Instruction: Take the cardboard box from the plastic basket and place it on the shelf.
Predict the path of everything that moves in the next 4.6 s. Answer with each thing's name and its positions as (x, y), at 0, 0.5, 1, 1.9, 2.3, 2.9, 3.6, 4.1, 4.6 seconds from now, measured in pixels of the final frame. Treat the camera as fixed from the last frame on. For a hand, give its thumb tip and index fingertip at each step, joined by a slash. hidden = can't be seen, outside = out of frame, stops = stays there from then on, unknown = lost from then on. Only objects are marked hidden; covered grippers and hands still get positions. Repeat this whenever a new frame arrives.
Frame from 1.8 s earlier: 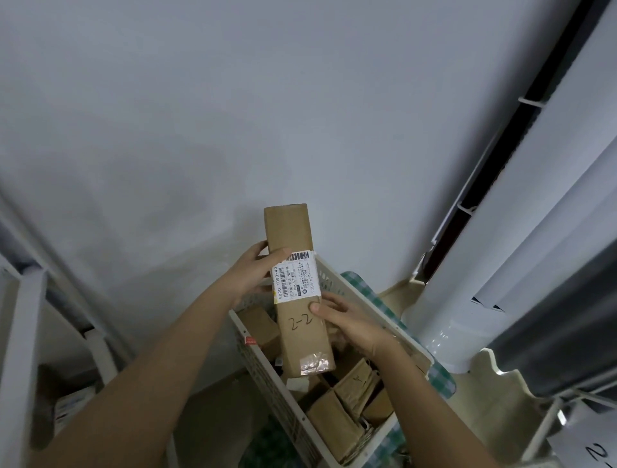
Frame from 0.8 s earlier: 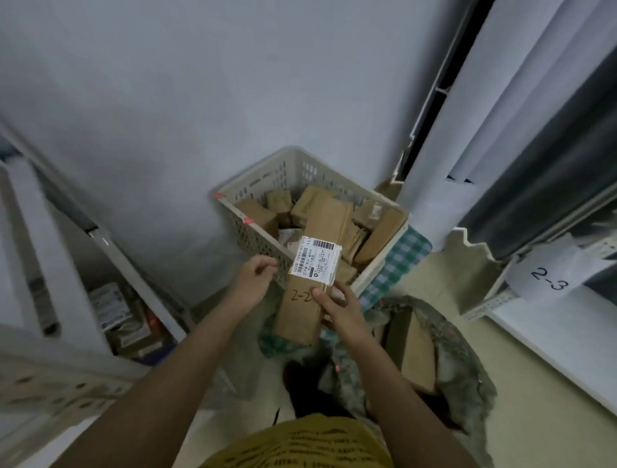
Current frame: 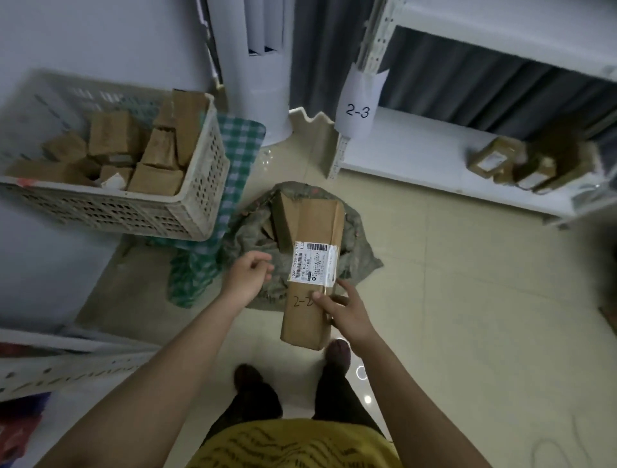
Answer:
long narrow cardboard box marked 2-2: (313, 273) (443, 234) (608, 134) outside outside outside outside outside outside
left hand: (262, 259)/(271, 257) (415, 213)/(421, 212) (606, 107)/(614, 110) outside outside outside outside outside outside
right hand: (313, 295)/(328, 279) (468, 250)/(478, 243) outside outside outside outside outside outside outside

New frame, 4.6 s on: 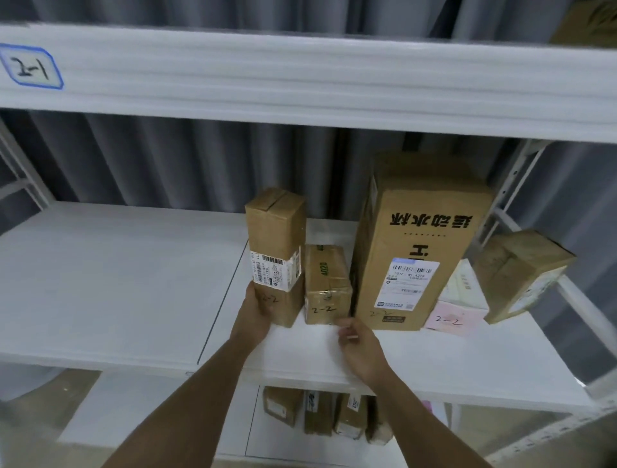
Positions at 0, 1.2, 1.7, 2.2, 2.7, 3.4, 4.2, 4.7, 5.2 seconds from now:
left hand: (269, 303)/(261, 277) (152, 399)/(157, 380) unknown
right hand: (343, 338)/(334, 328) (263, 402)/(244, 409) outside unknown

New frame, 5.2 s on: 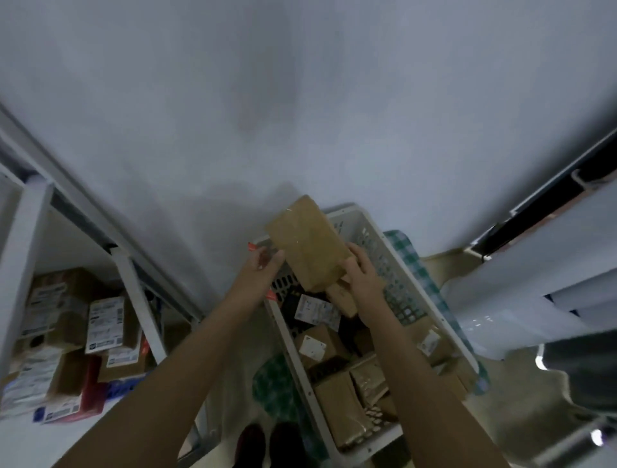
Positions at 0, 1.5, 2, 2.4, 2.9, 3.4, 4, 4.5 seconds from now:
small cardboard box with white label marked 2-3: (308, 243) (330, 217) (318, 243) (313, 290) (295, 372) outside outside hidden
left hand: (283, 248)/(274, 242) (281, 233)/(239, 182) (307, 212)/(287, 182) (325, 277)/(310, 235) (248, 359)/(259, 348) outside outside unknown
right hand: (341, 257)/(337, 243) (385, 231)/(343, 235) (370, 243)/(351, 239) (310, 327)/(328, 260) (288, 411)/(322, 371) outside outside unknown

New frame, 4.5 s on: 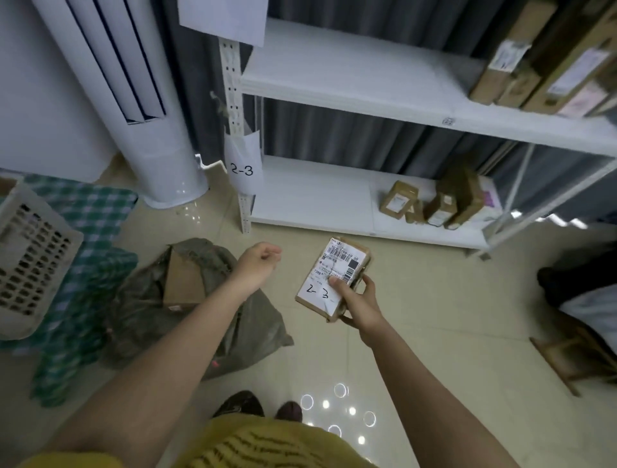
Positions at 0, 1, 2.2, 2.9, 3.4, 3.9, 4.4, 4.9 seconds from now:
small cardboard box with white label marked 2-3: (333, 278) (444, 196) (377, 216) (378, 212) (378, 212) (376, 203) stops
left hand: (274, 256)/(282, 253) (413, 181)/(414, 179) (368, 228)/(362, 226) (369, 226)/(364, 217) (377, 222)/(369, 214) (378, 214)/(370, 208) (371, 217)/(364, 210) (332, 250)/(332, 251)
right hand: (331, 280)/(353, 273) (447, 193)/(454, 198) (376, 225)/(382, 211) (375, 220)/(385, 207) (386, 226)/(389, 217) (390, 224)/(391, 216) (391, 226)/(390, 220) (348, 244)/(344, 245)

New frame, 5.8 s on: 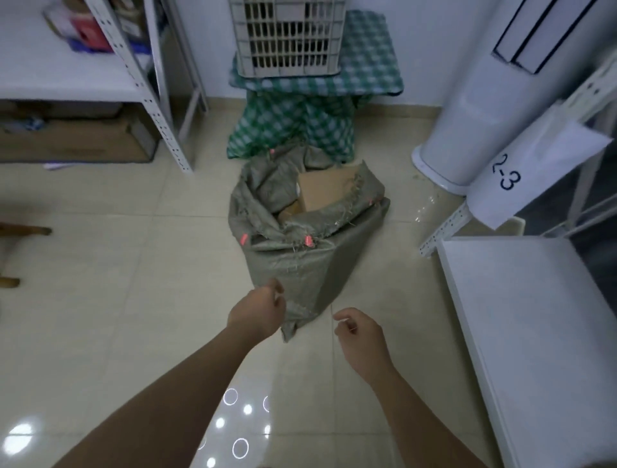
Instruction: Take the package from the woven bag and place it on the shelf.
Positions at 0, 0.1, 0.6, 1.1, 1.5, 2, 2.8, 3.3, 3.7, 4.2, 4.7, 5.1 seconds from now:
large flat cardboard package marked 2-1: (328, 187) (328, 187) (328, 187) (328, 187) (328, 187) (328, 187) (340, 183) (338, 182) (339, 183) (343, 163) (318, 159) (315, 161)
gray-green woven bag: (301, 232) (301, 232) (301, 232) (301, 232) (265, 101) (302, 148) (308, 192) stops
left hand: (279, 293)/(279, 288) (258, 280)/(260, 276) (169, 183)/(181, 186) (128, 80)/(139, 87) (214, 67)/(218, 78) (279, 132)/(276, 132) (321, 180)/(320, 179) (326, 170)/(320, 180) (326, 163)/(320, 182) (322, 151)/(318, 162) (297, 138)/(303, 141) (297, 146)/(303, 147)
right hand: (342, 327)/(332, 322) (328, 313)/(317, 308) (293, 235)/(279, 224) (239, 138)/(227, 133) (250, 124)/(244, 125) (293, 169)/(288, 173) (310, 191)/(330, 186) (312, 186)/(328, 186) (312, 188)/(337, 183) (306, 161)/(344, 172) (282, 151)/(297, 170) (314, 143)/(340, 169)

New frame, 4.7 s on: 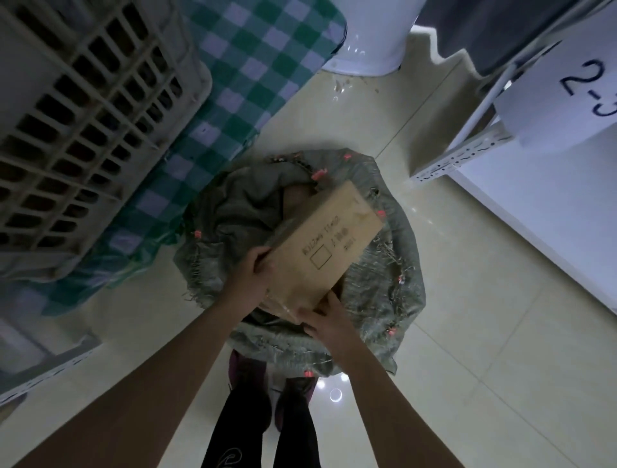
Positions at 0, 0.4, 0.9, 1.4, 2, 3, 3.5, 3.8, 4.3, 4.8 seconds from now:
large flat cardboard package marked 2-1: (318, 249) (319, 255) (323, 267) (318, 279) (321, 273) (300, 275) (303, 283) (296, 271) (298, 254) (299, 275)
left hand: (272, 259)/(272, 244) (286, 272)/(283, 253) (274, 273)/(272, 277) (270, 282)/(252, 274) (284, 286)/(262, 270) (262, 257)/(246, 264) (278, 289)/(258, 298) (303, 300)/(255, 276) (284, 299)/(284, 224) (265, 315)/(295, 245)
right hand: (287, 310)/(307, 287) (305, 246)/(364, 238) (341, 276)/(380, 252) (354, 291)/(375, 276) (349, 312)/(371, 304) (364, 304)/(360, 289) (361, 300)/(369, 283) (327, 296)/(324, 285) (340, 265)/(334, 201) (312, 315)/(305, 240)

